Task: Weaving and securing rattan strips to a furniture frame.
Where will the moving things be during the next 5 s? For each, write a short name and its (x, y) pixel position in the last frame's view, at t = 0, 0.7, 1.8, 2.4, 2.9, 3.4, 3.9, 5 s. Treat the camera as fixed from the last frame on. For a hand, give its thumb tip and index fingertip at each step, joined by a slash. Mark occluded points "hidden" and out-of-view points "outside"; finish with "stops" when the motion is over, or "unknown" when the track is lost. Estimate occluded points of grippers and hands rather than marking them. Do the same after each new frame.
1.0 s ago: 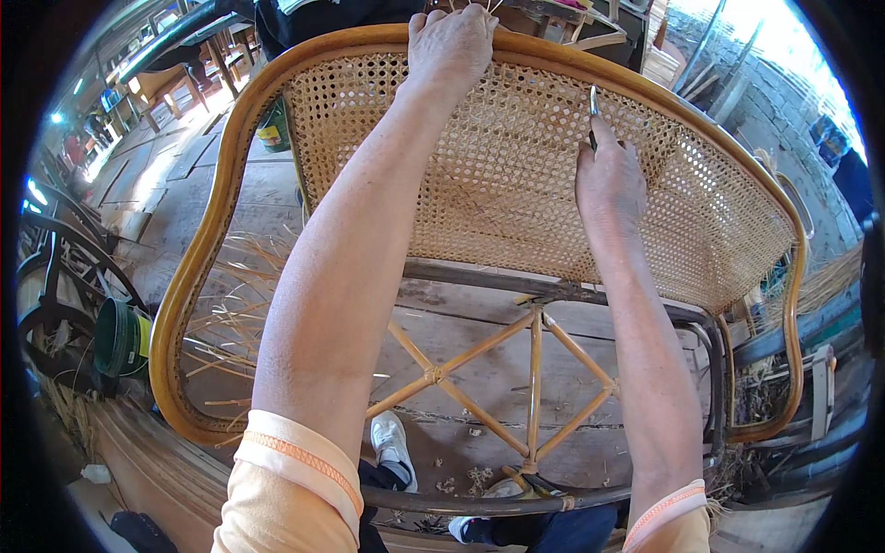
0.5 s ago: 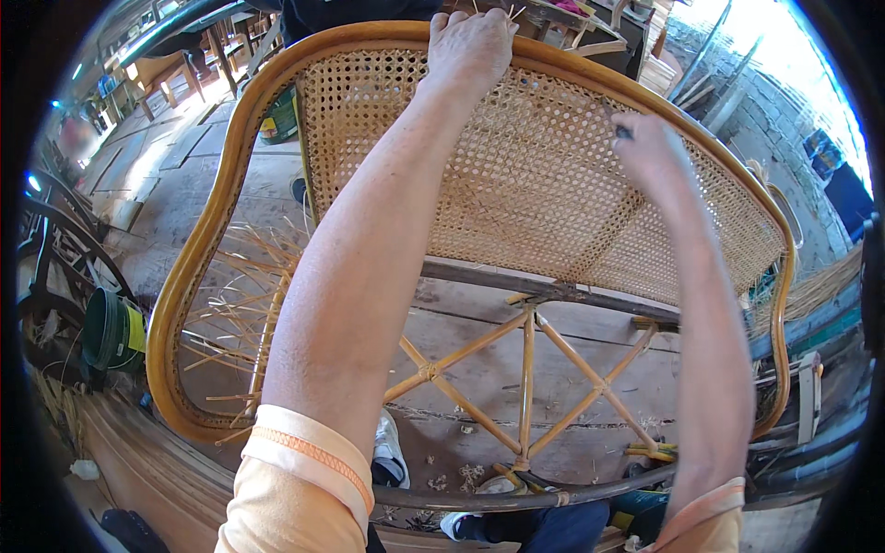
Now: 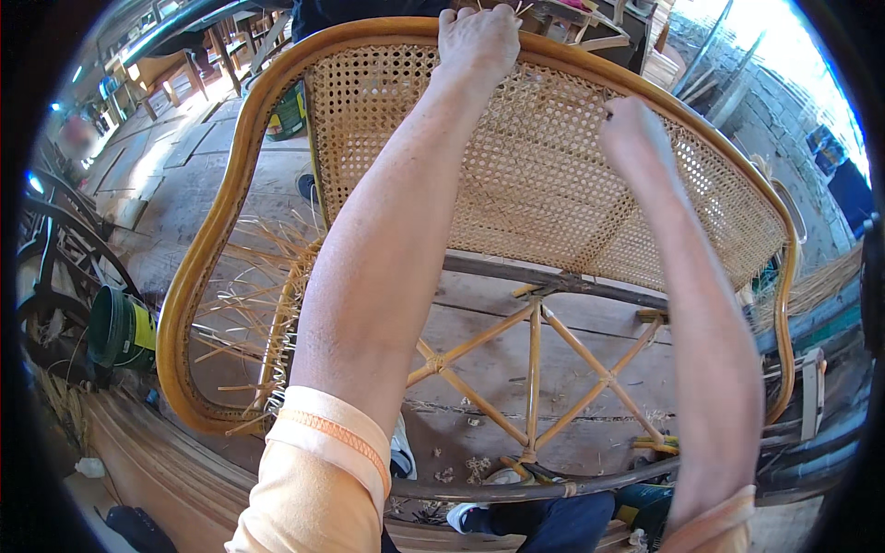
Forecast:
small knife with dark handle: (608, 115) (601, 116) (582, 450) stops
thin rattan strips: (519, 11) (512, 12) hidden (601, 76) (600, 76) (601, 77) (587, 56) (583, 37)
right hand: (612, 124)/(608, 121) (598, 150)/(602, 123) (576, 453)/(586, 441) stops

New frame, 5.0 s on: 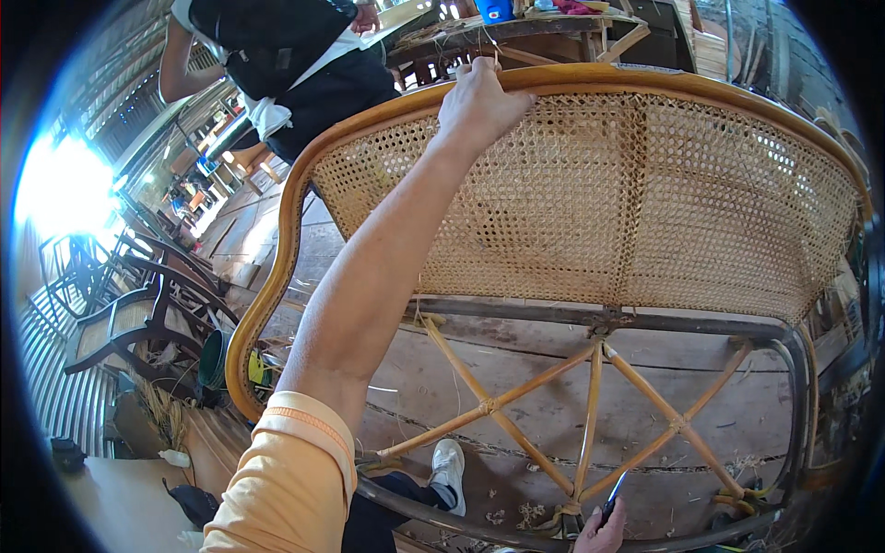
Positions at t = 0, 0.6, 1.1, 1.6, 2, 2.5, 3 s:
small knife with dark handle: (611, 503) (610, 503) (611, 502) (634, 276) (579, 139) (568, 141) (569, 137)
left hand: (530, 99)/(488, 64) (529, 96)/(493, 71) (533, 101)/(496, 78) stops
right hand: (599, 508)/(619, 497) (600, 508)/(620, 497) (600, 508)/(622, 497) (621, 293)/(615, 290) (568, 146)/(573, 161) (560, 144)/(564, 170) (554, 150)/(574, 156)

